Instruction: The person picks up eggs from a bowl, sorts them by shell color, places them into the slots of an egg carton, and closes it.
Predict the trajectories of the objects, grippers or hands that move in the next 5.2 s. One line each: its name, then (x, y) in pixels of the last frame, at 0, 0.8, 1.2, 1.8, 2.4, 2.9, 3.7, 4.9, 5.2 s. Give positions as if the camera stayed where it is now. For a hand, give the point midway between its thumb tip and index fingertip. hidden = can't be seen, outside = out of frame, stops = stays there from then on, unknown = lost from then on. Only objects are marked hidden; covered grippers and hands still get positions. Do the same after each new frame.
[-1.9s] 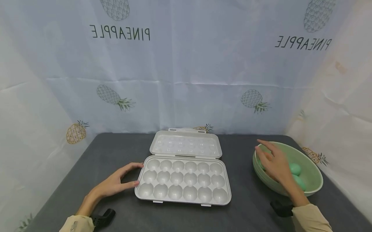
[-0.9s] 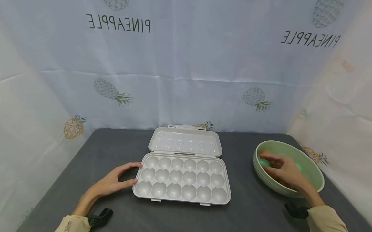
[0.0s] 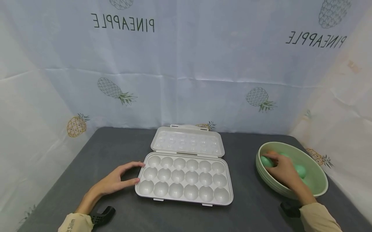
green egg: (267, 162) (251, 142) (209, 141) (170, 149) (155, 160) stops
right hand: (265, 162) (253, 141) (207, 140) (165, 149) (149, 161) (148, 163) (149, 160) (252, 142) (275, 149)

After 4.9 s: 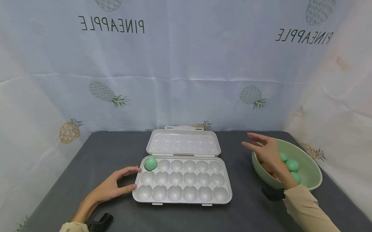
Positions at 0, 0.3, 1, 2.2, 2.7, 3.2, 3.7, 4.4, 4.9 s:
green egg: (282, 157) (280, 157) (277, 155) (272, 142) (230, 137) (181, 151) (167, 159) (163, 163) (164, 164)
right hand: (247, 139) (270, 145) (278, 153) (272, 142) (229, 136) (177, 152) (163, 160) (160, 165) (160, 166)

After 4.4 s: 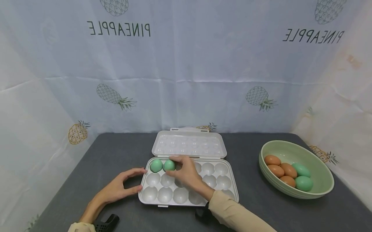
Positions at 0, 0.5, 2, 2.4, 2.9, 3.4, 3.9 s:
right hand: (166, 167) (166, 168) (206, 159) (248, 146) (283, 150) (294, 156) (299, 160)

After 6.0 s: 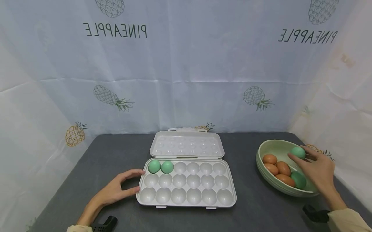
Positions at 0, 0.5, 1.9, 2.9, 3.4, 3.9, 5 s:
green egg: (298, 153) (275, 143) (187, 161) (180, 167) stops
right hand: (298, 151) (276, 143) (184, 163) (176, 168) (176, 168) (176, 169) (225, 156)

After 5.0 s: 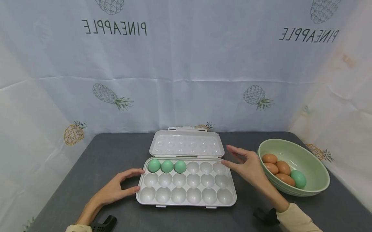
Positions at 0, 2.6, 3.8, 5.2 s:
green egg: (298, 179) (297, 174) (278, 151) (198, 161)
right hand: (225, 156) (298, 175) (281, 150) (196, 163)

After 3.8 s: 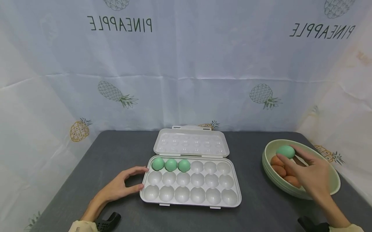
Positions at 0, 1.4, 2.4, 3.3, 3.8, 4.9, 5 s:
green egg: (285, 152) (202, 160) (198, 165) stops
right hand: (289, 151) (200, 162) (194, 166) (194, 167) (198, 165) (257, 147) (266, 151)

